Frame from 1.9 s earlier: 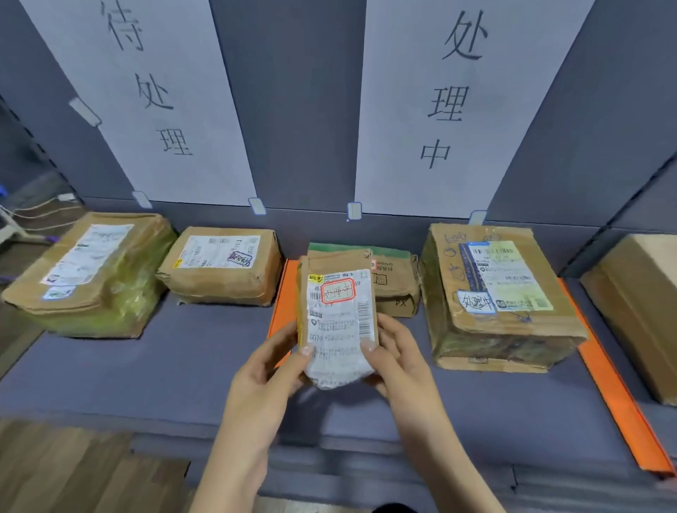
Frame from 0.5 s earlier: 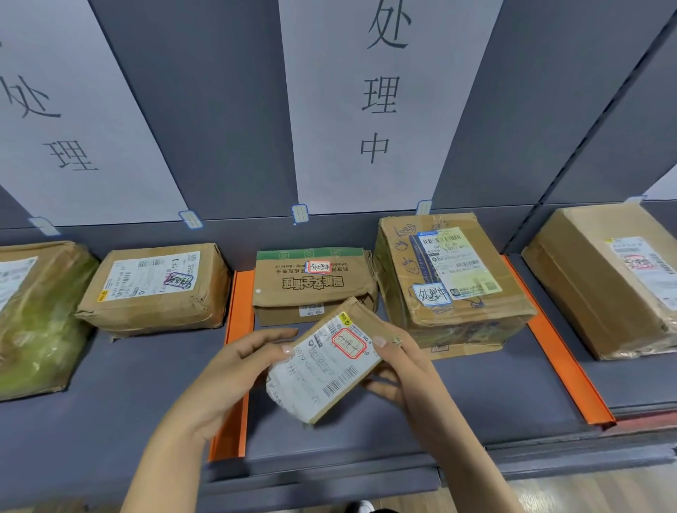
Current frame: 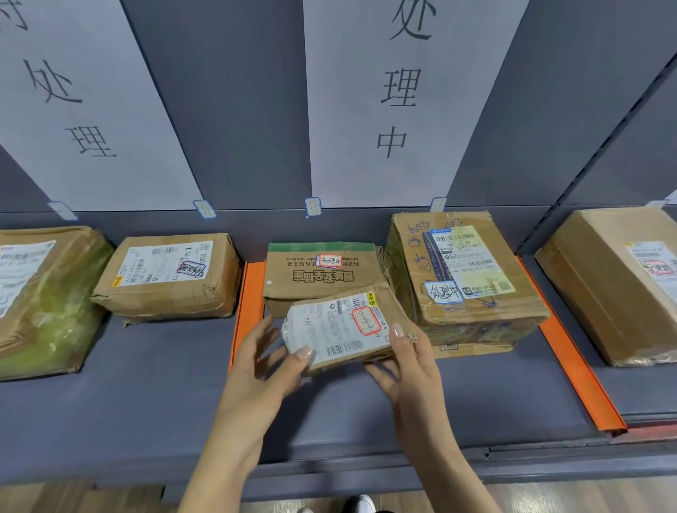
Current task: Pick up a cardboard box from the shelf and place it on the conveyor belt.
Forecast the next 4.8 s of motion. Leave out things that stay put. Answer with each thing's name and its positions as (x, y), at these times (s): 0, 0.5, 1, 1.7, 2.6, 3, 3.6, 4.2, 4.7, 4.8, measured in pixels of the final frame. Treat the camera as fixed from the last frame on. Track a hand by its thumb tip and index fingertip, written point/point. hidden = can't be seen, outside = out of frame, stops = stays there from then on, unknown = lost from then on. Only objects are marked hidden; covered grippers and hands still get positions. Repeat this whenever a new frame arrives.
small cardboard box with white shipping label: (344, 330) (344, 335) (350, 343) (354, 343) (353, 331) (353, 328) (375, 333) (375, 333) hidden hidden
left hand: (308, 351)/(281, 310) (323, 366)/(296, 319) (325, 369)/(310, 334) (324, 361)/(284, 316) (346, 387)/(317, 337) (346, 389)/(315, 331) (393, 348)/(379, 295) outside outside outside
right hand: (387, 329)/(387, 316) (375, 347)/(386, 322) (384, 365)/(395, 327) (397, 376)/(409, 340) (362, 385)/(381, 340) (362, 379)/(381, 334) (449, 369)/(488, 329) outside outside outside

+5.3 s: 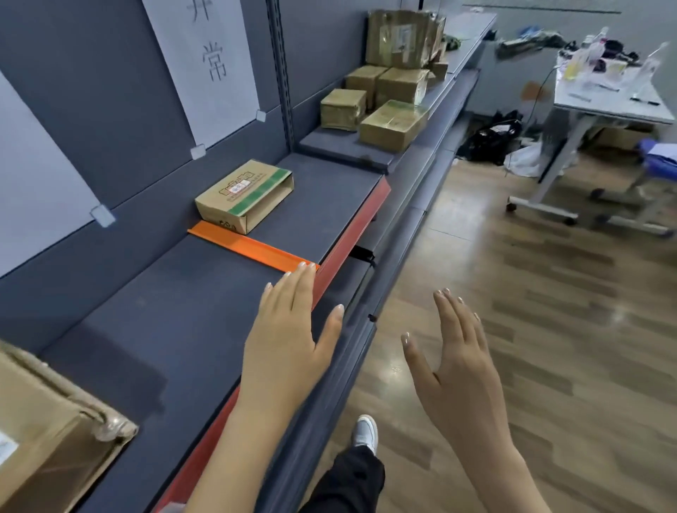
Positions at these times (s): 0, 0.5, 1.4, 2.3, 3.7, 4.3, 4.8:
left hand: (338, 306)/(310, 262) (373, 159)/(351, 136) (432, 100)/(407, 92) (394, 93)/(372, 96) (407, 110)/(384, 116) (400, 126)/(385, 128) (407, 115)/(393, 110)
right hand: (411, 334)/(441, 294) (423, 183)/(444, 164) (469, 112)/(470, 104) (420, 93)/(415, 83) (426, 105)/(413, 96) (419, 113)/(408, 110) (420, 99)/(413, 88)

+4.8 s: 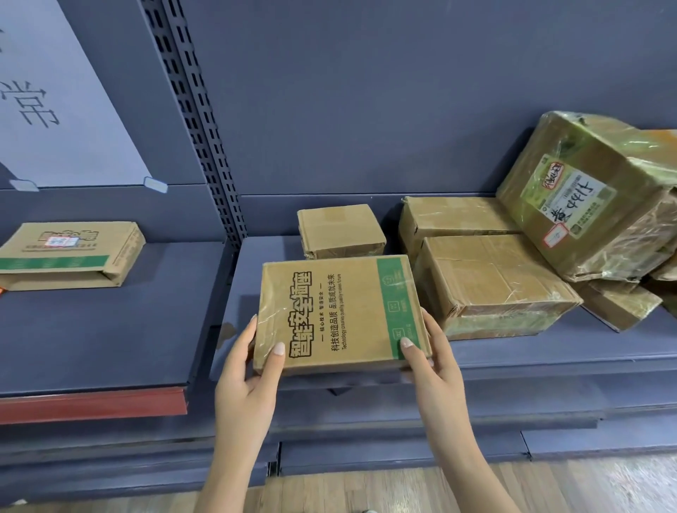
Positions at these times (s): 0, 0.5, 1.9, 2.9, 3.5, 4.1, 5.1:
flat printed cardboard box with green stripe: (341, 315) (339, 323) (342, 330) (311, 308) (322, 314) (314, 312) (309, 335)
left hand: (280, 347)/(262, 315) (255, 308)/(243, 280) (255, 338)/(258, 321) (252, 333)/(237, 310) (242, 300)/(213, 259) (237, 298)/(215, 277) (240, 305)/(221, 238)
right hand: (404, 340)/(415, 307) (419, 334)/(420, 303) (403, 315)/(422, 269) (365, 365)/(370, 308) (389, 340)/(383, 298) (386, 354)/(406, 288) (388, 354)/(406, 281)

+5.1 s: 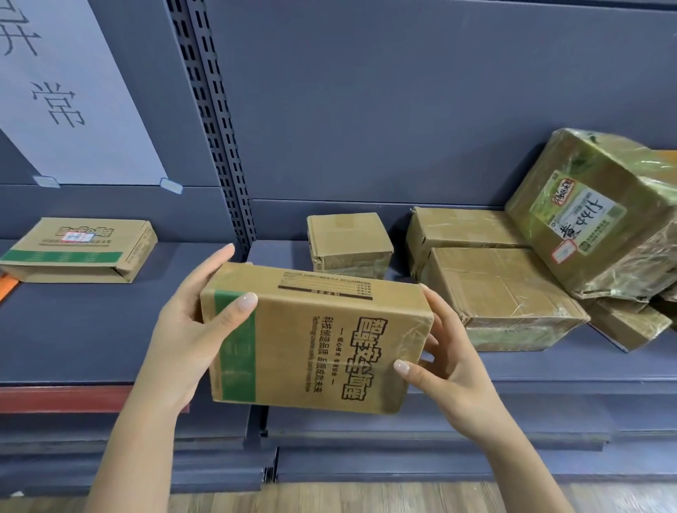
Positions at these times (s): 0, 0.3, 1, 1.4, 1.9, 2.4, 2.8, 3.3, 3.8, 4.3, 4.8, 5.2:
flat printed cardboard box with green stripe: (315, 338) (328, 341) (338, 314) (345, 305) (344, 292) (343, 295) (351, 322) (350, 312) (336, 257) (351, 232) (363, 214) (330, 256)
left hand: (252, 305)/(235, 239) (268, 335)/(245, 267) (241, 283)/(251, 266) (261, 273)/(265, 269) (258, 303)/(248, 275) (274, 337)/(248, 300) (263, 309)/(263, 265) (279, 323)/(282, 290) (281, 302)/(267, 274) (300, 301)/(277, 261) (298, 323)/(276, 262) (286, 328)/(264, 290)
right hand: (393, 361)/(413, 290) (413, 342)/(426, 272) (410, 349)/(423, 283) (409, 349)/(427, 287) (413, 350)/(419, 273) (411, 316)/(422, 270) (433, 308)/(420, 253) (427, 265)/(421, 212) (387, 333)/(411, 269) (403, 314)/(421, 255) (437, 321)/(449, 248) (391, 323)/(397, 269)

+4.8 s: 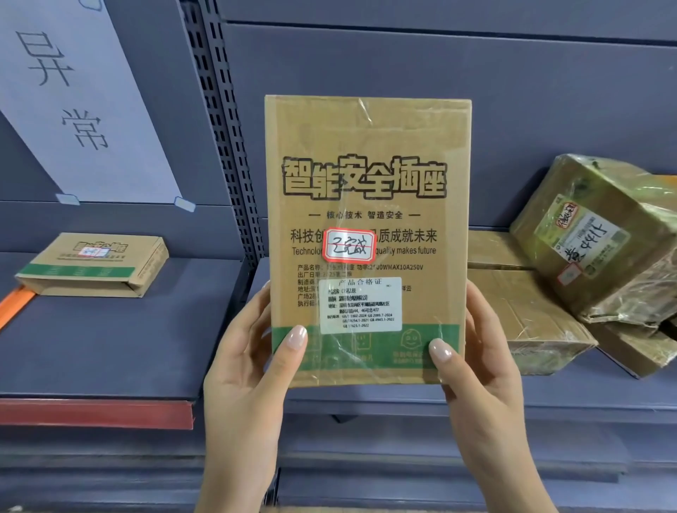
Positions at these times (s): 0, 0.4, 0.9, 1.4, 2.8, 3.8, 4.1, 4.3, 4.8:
flat printed cardboard box with green stripe: (368, 241) (336, 278) (262, 332) (78, 367) outside outside outside outside outside
left hand: (305, 345)/(285, 285) (292, 348)/(272, 310) (236, 412)/(211, 377) (30, 481)/outside outside outside outside outside outside
right hand: (439, 346)/(451, 274) (395, 345)/(401, 291) (332, 370)/(322, 322) (153, 395)/(161, 340) outside outside outside outside outside

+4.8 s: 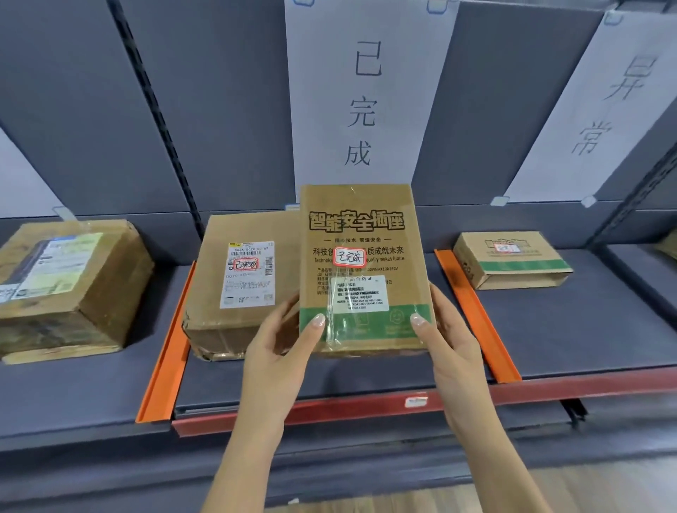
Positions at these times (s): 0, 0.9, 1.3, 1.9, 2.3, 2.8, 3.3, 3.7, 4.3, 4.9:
flat printed cardboard box with green stripe: (365, 270) (361, 315) (361, 318) (361, 313) (356, 301) (351, 288) (346, 283) stops
left hand: (321, 318)/(306, 290) (339, 347)/(328, 325) (343, 351)/(321, 328) (369, 390)/(344, 371) (367, 372)/(337, 356) (368, 347)/(338, 313) (358, 361)/(329, 326) (369, 335)/(344, 310) (439, 342)/(427, 301) outside/(651, 343)
right hand: (411, 318)/(419, 280) (402, 342)/(405, 315) (404, 342)/(411, 314) (400, 381)/(400, 347) (395, 368)/(392, 323) (380, 343)/(384, 307) (374, 335)/(377, 300) (384, 332)/(388, 296) (481, 349)/(502, 319) outside

